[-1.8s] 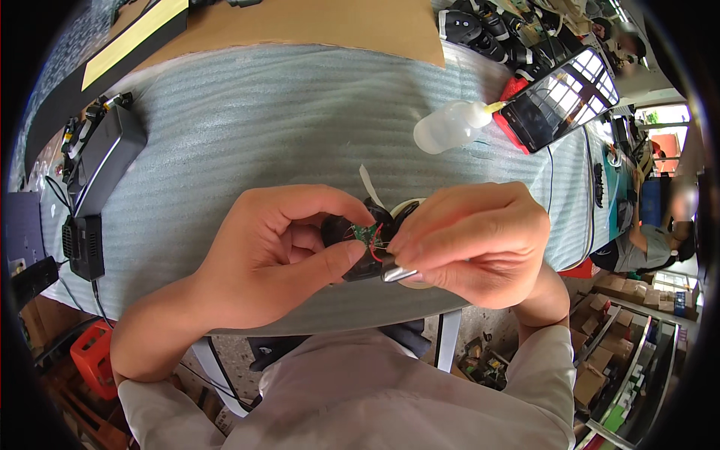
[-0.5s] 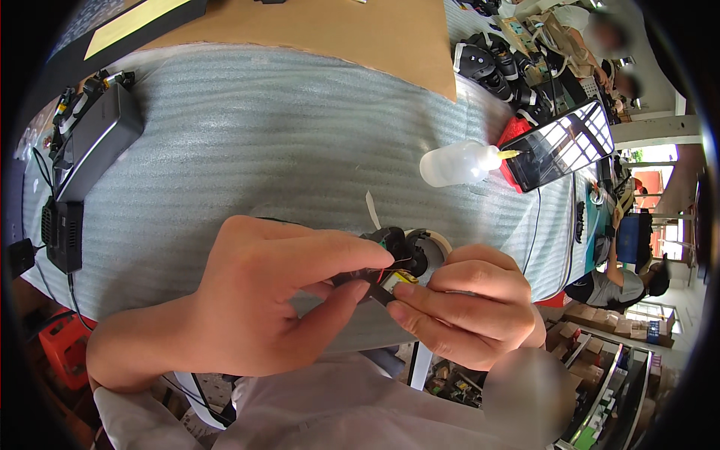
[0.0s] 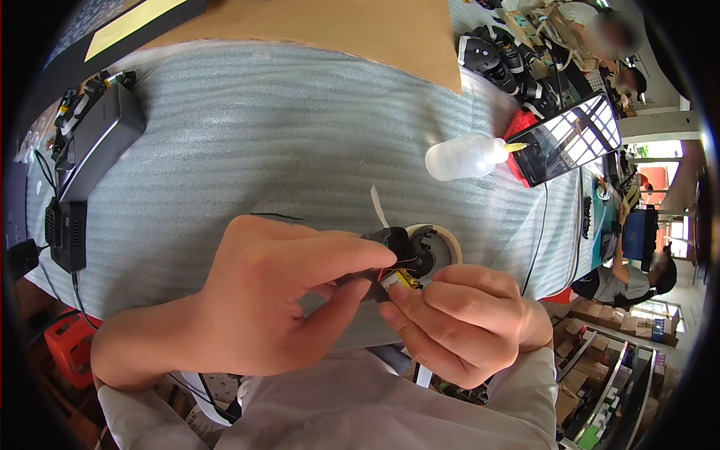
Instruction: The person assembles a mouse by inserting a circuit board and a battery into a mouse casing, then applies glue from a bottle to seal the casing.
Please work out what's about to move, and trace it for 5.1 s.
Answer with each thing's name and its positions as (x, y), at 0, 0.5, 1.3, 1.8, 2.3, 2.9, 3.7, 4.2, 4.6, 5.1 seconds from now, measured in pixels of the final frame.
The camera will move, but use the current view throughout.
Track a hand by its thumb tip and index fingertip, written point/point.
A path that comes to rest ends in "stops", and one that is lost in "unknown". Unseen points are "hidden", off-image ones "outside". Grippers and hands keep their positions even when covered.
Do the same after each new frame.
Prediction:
black mouse casing with circuit board: (388, 254) (391, 258) (361, 259) (356, 258) (363, 224) (345, 245) (353, 256) (295, 243) (302, 241) (302, 244)
small silver battery with yellow tape: (398, 282) (397, 285) (374, 281) (362, 290) (332, 242) (367, 299) (366, 245) (290, 184) (299, 187) (298, 185)
left hand: (349, 279)/(385, 258) (350, 286)/(388, 266) (349, 264)/(378, 232) (329, 265)/(371, 238) (306, 224)/(340, 155) (353, 297)/(377, 244) (349, 251)/(385, 210) (314, 199)/(318, 172) (320, 199)/(318, 179) (321, 201)/(322, 180)
right hand: (400, 302)/(404, 305) (399, 302)/(410, 304) (404, 280)/(400, 272) (388, 286)/(391, 266) (398, 277)/(444, 199) (394, 241)/(423, 174) (383, 258)/(368, 246) (305, 185)/(320, 173) (230, 14)/(235, 4) (222, 34)/(245, 18)

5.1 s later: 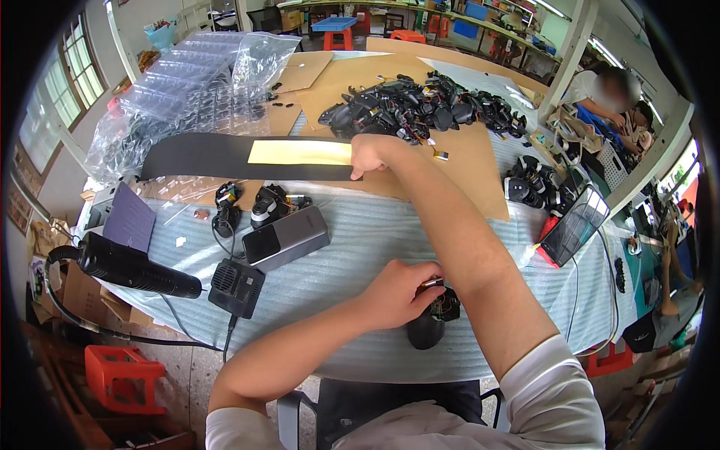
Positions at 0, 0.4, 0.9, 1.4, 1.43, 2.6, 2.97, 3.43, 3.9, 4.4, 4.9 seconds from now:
black mouse casing with circuit board: (433, 315) (433, 314) (434, 317) hidden hidden (445, 318) (456, 297) (457, 297) (458, 287) stops
small silver battery with yellow tape: (432, 282) (431, 283) (432, 286) hidden hidden (454, 296) (454, 308) (454, 303) (454, 298) (456, 296) (455, 304)
left hand: (445, 291)/(445, 279) (440, 291)/(442, 281) (442, 295)/(445, 284) (432, 304)/(433, 284) (432, 306)/(437, 283) (432, 316)/(456, 290) (442, 324)/(461, 301) (441, 321)/(460, 295) (438, 311)/(459, 286) stops
right hand: (356, 179)/(368, 168) (355, 173)/(357, 167) (357, 175)/(350, 162) (408, 324)/(402, 312) (426, 329)/(422, 318) (457, 309)/(465, 301) (460, 323)/(468, 312) (461, 316)/(468, 307) (462, 308)/(465, 300) (464, 305)/(468, 300) (462, 314)/(465, 305)

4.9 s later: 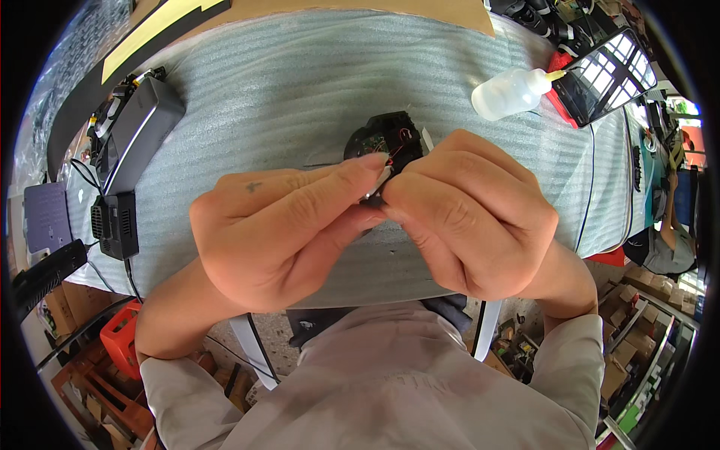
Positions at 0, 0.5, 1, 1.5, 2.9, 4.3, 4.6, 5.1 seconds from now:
black mouse casing with circuit board: (385, 139) (381, 177) (378, 193) (376, 181) (377, 251) (373, 263) hidden hidden
small silver battery with yellow tape: (379, 182) (356, 175) (341, 199) (358, 201) (366, 179) (360, 235) (371, 241) (423, 276)
small black adhesive foam piece: (376, 200) (381, 192) (360, 208) (360, 215) (358, 192) (367, 231) (381, 236) (413, 246)
left hand: (359, 199)/(377, 152) (336, 191)/(355, 155) (328, 214)/(350, 181) (338, 206)/(345, 169) (340, 202)/(363, 158) (346, 238)/(369, 195) (350, 242)/(390, 179) (366, 264)/(376, 203)
right hand: (401, 199)/(400, 185) (387, 202)/(447, 170) (392, 195)/(411, 182) (405, 223)/(398, 208) (408, 192)/(438, 173) (374, 275)/(426, 240) (357, 260)/(401, 237) (417, 308)/(438, 267)

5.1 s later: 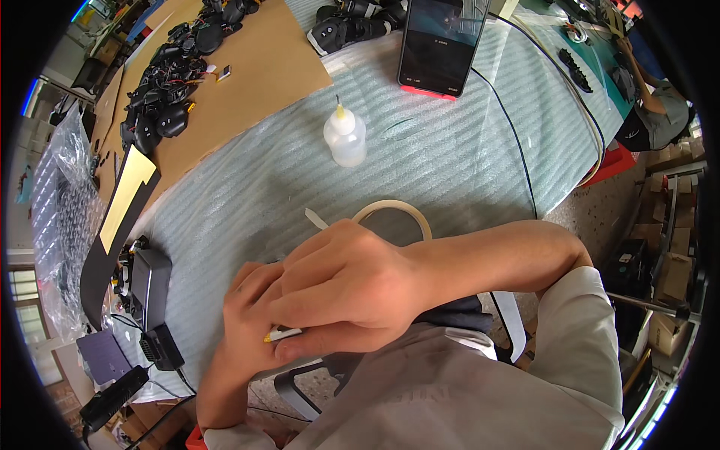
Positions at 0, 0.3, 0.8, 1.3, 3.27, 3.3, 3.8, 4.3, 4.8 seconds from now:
small silver battery with yellow tape: (283, 333) (282, 299) (288, 239) (282, 241) (283, 269) (283, 270) (285, 282) (281, 285) (276, 295)
small black adhesive foam piece: (276, 317) (275, 320) (297, 230) (287, 233) hidden hidden hidden hidden (278, 283)
left hand: (319, 323)/(303, 280) (329, 328)/(311, 277) (275, 313)/(263, 264) (288, 310)/(267, 240) (277, 283)/(267, 278) (278, 285)/(267, 275) (276, 289)/(254, 248) (276, 293)/(272, 273) (281, 309)/(257, 272)
right hand: (288, 352)/(293, 325) (287, 323)/(259, 293) (284, 263)/(265, 238) (282, 257)/(264, 238) (308, 258)/(278, 261) (307, 259)/(278, 263) (314, 278)/(280, 277) (304, 276)/(293, 275) (292, 298)/(273, 271)

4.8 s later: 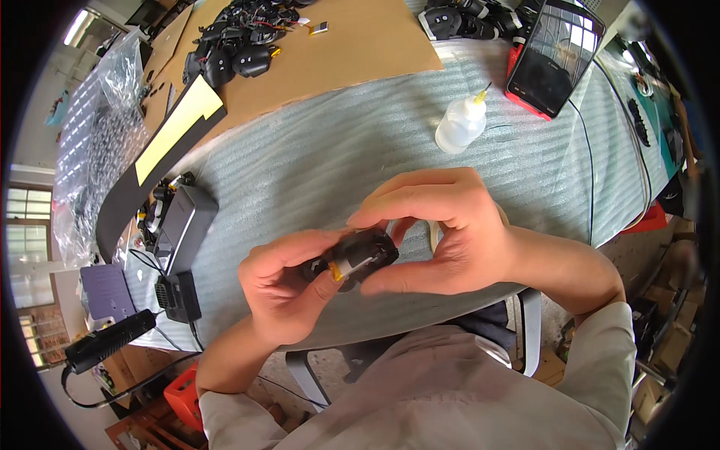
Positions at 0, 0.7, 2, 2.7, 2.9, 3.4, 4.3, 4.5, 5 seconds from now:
black mouse casing with circuit board: (358, 259) (357, 264) (390, 226) (395, 233) (396, 235) (398, 237) (397, 238) (396, 238) (390, 232)
small silver battery with yellow tape: (354, 264) (345, 264) (393, 215) (399, 232) (399, 233) (403, 235) (403, 235) (403, 235) (391, 230)
clear glue bottle with yellow nozzle: (461, 124) (461, 124) (465, 125) (526, 180) (511, 191) (495, 195) (489, 196) (489, 196) (503, 190)
left hand: (348, 281)/(335, 236) (343, 285)/(337, 244) (399, 225)/(395, 215) (392, 240)/(399, 222) (395, 243)/(400, 222) (396, 245)/(401, 223) (397, 246)/(400, 226) (397, 246)/(400, 225) (394, 238)/(397, 217)
right hand: (375, 270)/(368, 236) (366, 260)/(360, 244) (448, 155)/(451, 112) (546, 252)/(542, 155) (529, 249)/(515, 160) (511, 240)/(488, 172) (505, 230)/(479, 174) (506, 229)/(478, 173) (524, 242)/(502, 171)

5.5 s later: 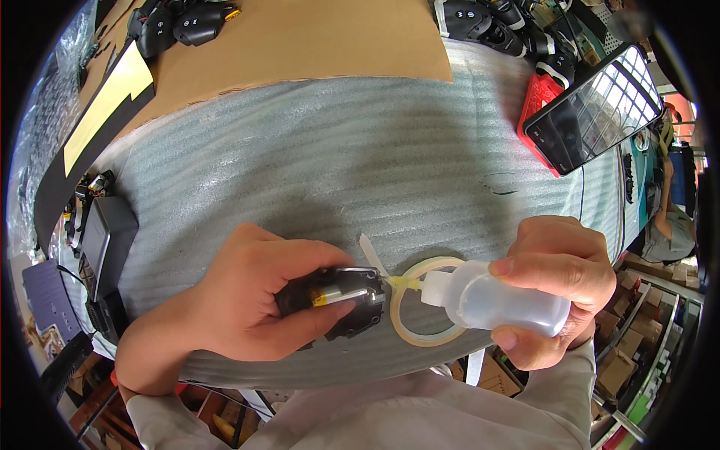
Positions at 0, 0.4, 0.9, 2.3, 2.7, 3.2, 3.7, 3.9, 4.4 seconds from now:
black mouse casing with circuit board: (338, 299) (336, 298) (336, 295) (339, 292) (335, 284) (335, 271) (374, 397) (392, 380) (413, 374)
small silver battery with yellow tape: (340, 296) (338, 292) (337, 288) (343, 281) (337, 270) (328, 251) (339, 418) (363, 391) (383, 371)
clear glue bottle with yellow nozzle: (498, 298) (505, 304) (493, 322) (516, 281) (464, 187) (471, 206) stops
left hand: (344, 304)/(350, 282) (342, 302)/(347, 281) (341, 298)/(346, 275) (347, 296)/(352, 278) (349, 289)/(347, 268) (355, 275)/(354, 251) (380, 407)/(378, 393) (390, 380)/(387, 369) (400, 370)/(399, 341)
right hand: (498, 341)/(500, 272) (507, 346)/(507, 276) (500, 358)/(491, 302) (541, 323)/(529, 217) (454, 215)/(493, 133) (571, 257)/(629, 162) (381, 404)/(430, 410) (401, 387)/(444, 394) (411, 393)/(458, 384)

